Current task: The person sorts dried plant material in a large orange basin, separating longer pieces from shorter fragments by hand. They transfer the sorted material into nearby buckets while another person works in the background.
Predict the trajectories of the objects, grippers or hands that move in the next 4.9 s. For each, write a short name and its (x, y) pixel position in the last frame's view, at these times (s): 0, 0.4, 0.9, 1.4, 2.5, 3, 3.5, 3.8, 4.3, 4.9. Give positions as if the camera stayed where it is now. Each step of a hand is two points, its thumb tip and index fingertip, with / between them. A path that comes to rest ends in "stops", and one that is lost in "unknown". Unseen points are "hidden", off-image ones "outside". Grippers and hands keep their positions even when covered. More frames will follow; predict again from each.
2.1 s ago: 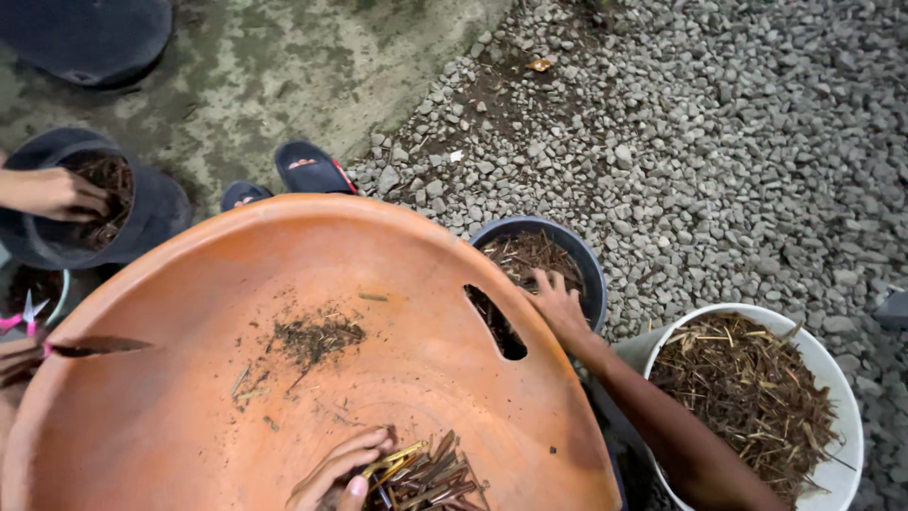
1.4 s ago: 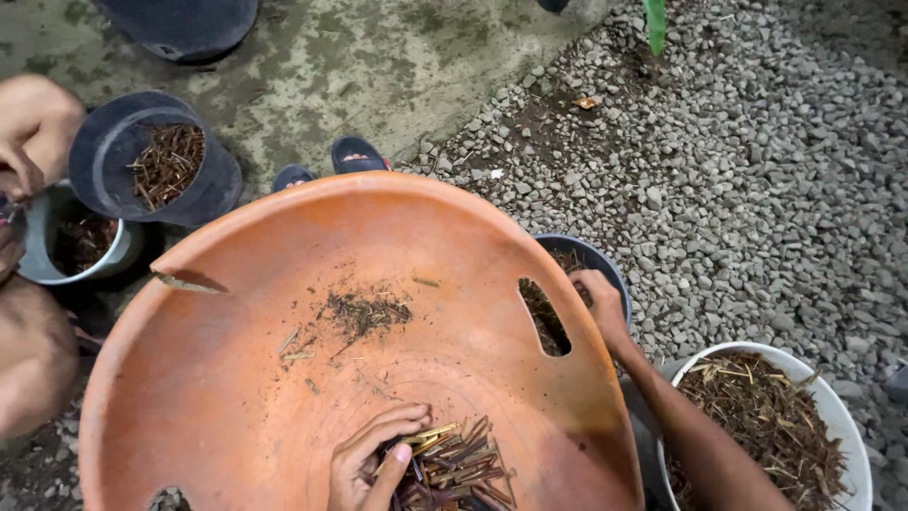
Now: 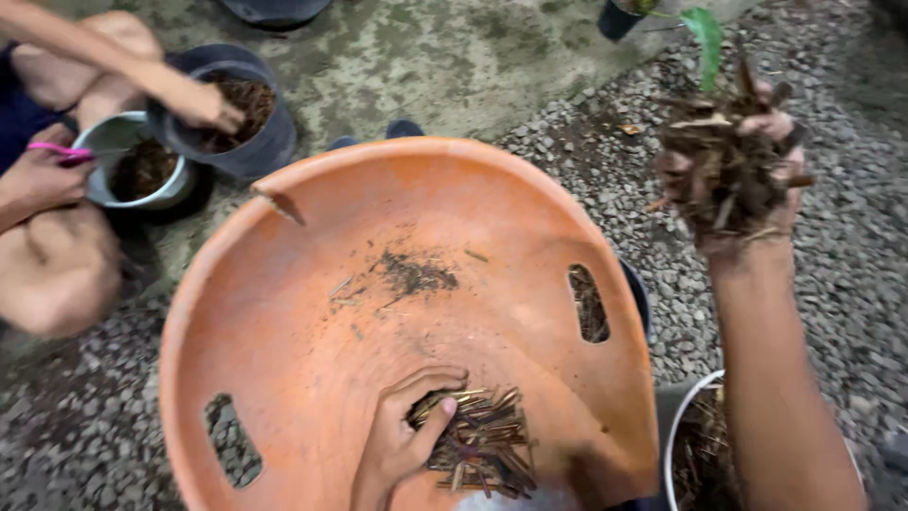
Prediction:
handful of dried plant material: (726, 159) (374, 265) (351, 294) stops
left hand: (448, 401)/(457, 387) (454, 409)/(459, 389) (445, 414)/(449, 396) (441, 415)/(449, 397) (399, 381)/(421, 369) (442, 426)/(463, 418) (419, 403)/(439, 390) (416, 395)/(436, 382) (438, 420)/(460, 408) (428, 389)/(449, 389)
right hand: (769, 116)/(754, 110) (349, 244)/(350, 213) (408, 258)/(397, 223) (389, 322)/(379, 312) (414, 354)/(405, 339) (383, 345)/(395, 331) (445, 309)/(445, 295) (468, 316)/(468, 314) (360, 354)/(357, 336) (377, 376)/(371, 364)

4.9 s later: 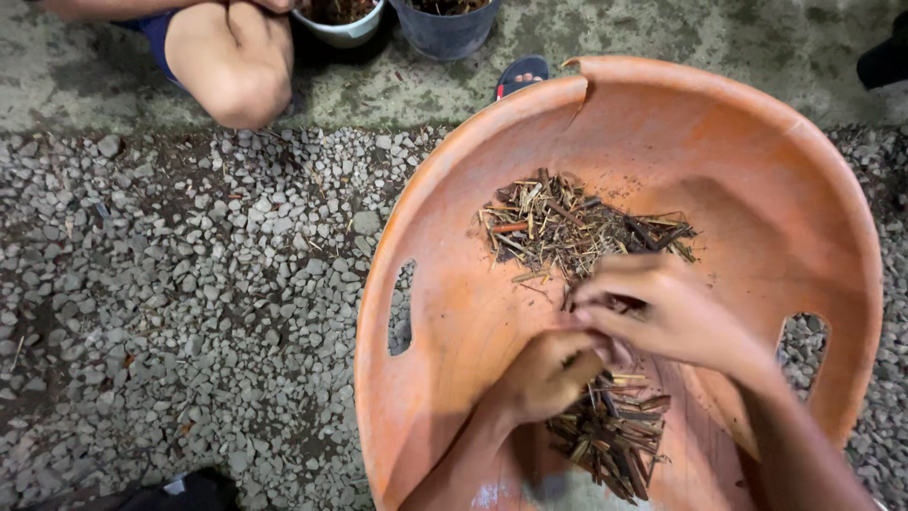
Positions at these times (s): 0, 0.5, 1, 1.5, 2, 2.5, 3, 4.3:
left hand: (608, 355)/(624, 364) (598, 353)/(619, 359) (616, 369)/(624, 369) (593, 333)/(615, 339) (620, 365)/(636, 374) (602, 336)/(627, 348) (588, 325)/(619, 332) (577, 341)/(614, 362)
right hand: (585, 320)/(579, 306) (574, 310)/(568, 294) (507, 274)/(504, 259) (595, 311)/(588, 290) (522, 243)/(520, 219) (588, 247)/(593, 221) (622, 315)/(605, 279) (524, 259)/(535, 254)

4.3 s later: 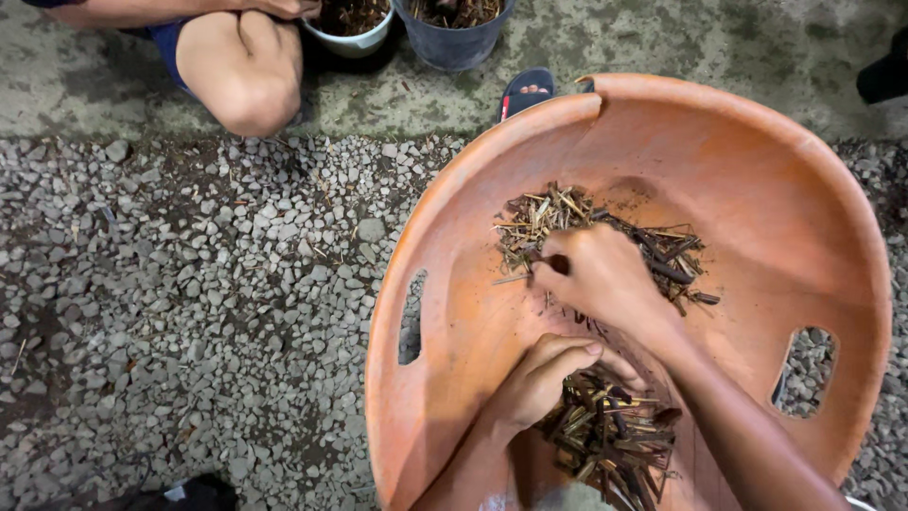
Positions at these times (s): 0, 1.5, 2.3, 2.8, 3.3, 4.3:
left hand: (590, 352)/(626, 374) (569, 386)/(587, 375) (599, 387)/(609, 373) (602, 345)/(629, 338) (616, 384)/(627, 376) (618, 380)/(630, 382)
right hand: (539, 270)/(549, 265) (687, 291)/(697, 290) (644, 281)/(648, 262) (626, 300)/(624, 293) (625, 248)/(626, 237) (583, 241)/(597, 229)

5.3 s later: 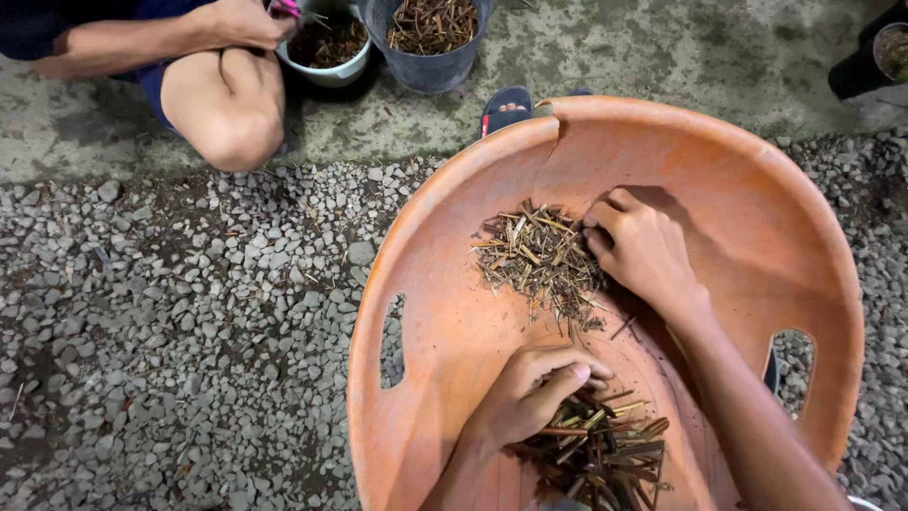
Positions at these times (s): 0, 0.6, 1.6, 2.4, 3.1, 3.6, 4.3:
left hand: (585, 370)/(604, 376) (584, 369)/(602, 373) (557, 333)/(582, 327) (533, 323)/(549, 322) (595, 388)/(611, 395) (549, 356)/(564, 355) (557, 350)/(582, 352)
right hand: (592, 235)/(594, 223) (596, 236)/(609, 222) (615, 281)/(612, 277) (604, 318)/(598, 301) (596, 299)/(594, 282) (587, 228)/(592, 213) (574, 239)/(577, 224)

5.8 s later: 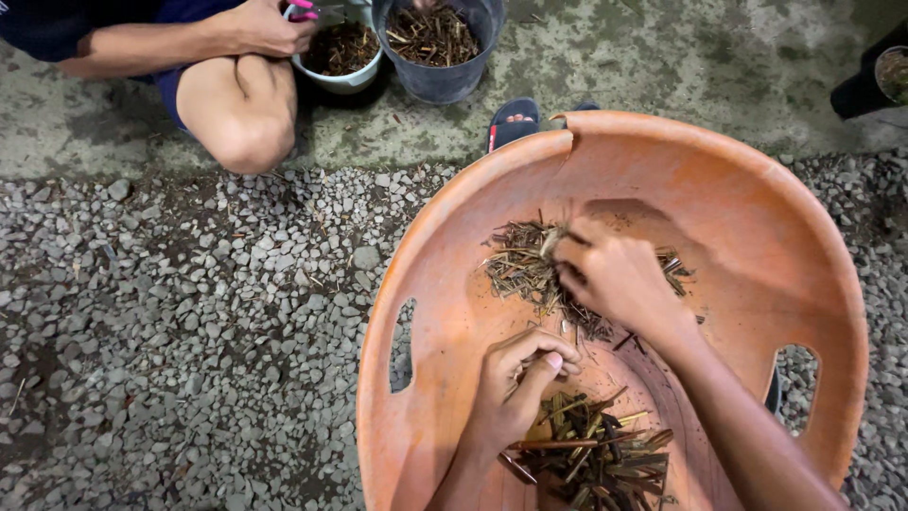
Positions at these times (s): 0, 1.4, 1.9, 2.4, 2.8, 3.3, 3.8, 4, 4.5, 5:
left hand: (554, 357)/(571, 359) (532, 335)/(549, 332) (585, 387)/(602, 393) (556, 363)/(574, 367) (515, 329)/(529, 318) (541, 354)/(557, 363) (516, 339)/(525, 355) stops
right hand: (565, 274)/(563, 256) (607, 312)/(604, 312) (619, 249)/(616, 229) (551, 250)/(534, 240) (586, 328)/(574, 304) (510, 240)/(518, 230) (511, 276)/(513, 249) (543, 246)/(547, 233) (588, 240)/(574, 225) (579, 222)/(591, 220)

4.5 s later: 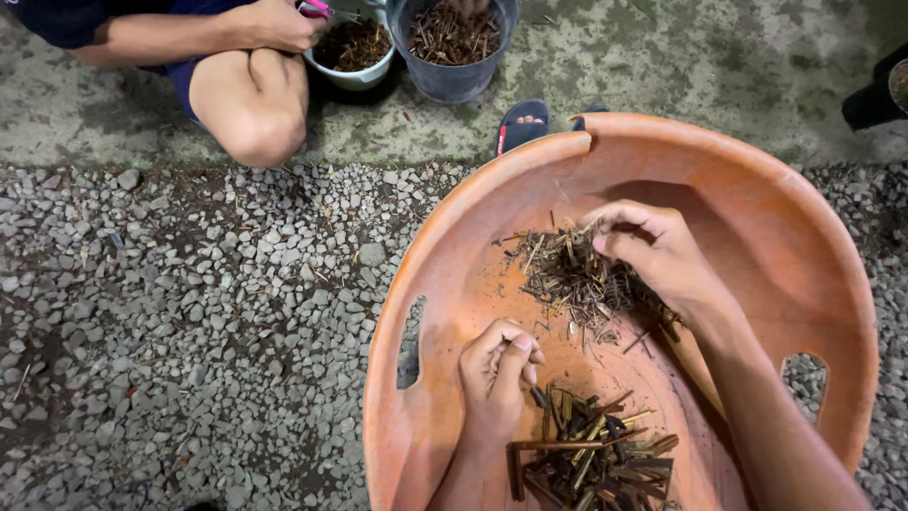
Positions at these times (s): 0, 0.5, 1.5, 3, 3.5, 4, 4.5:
left hand: (523, 337)/(533, 354) (522, 336)/(531, 352) (518, 329)/(524, 346) (559, 350)/(563, 361) stops
right hand: (597, 244)/(584, 229) (588, 225)/(600, 224) (598, 311)/(597, 305) (618, 222)/(621, 220) (585, 275)/(579, 236) (619, 271)/(604, 240) (614, 331)/(592, 287)

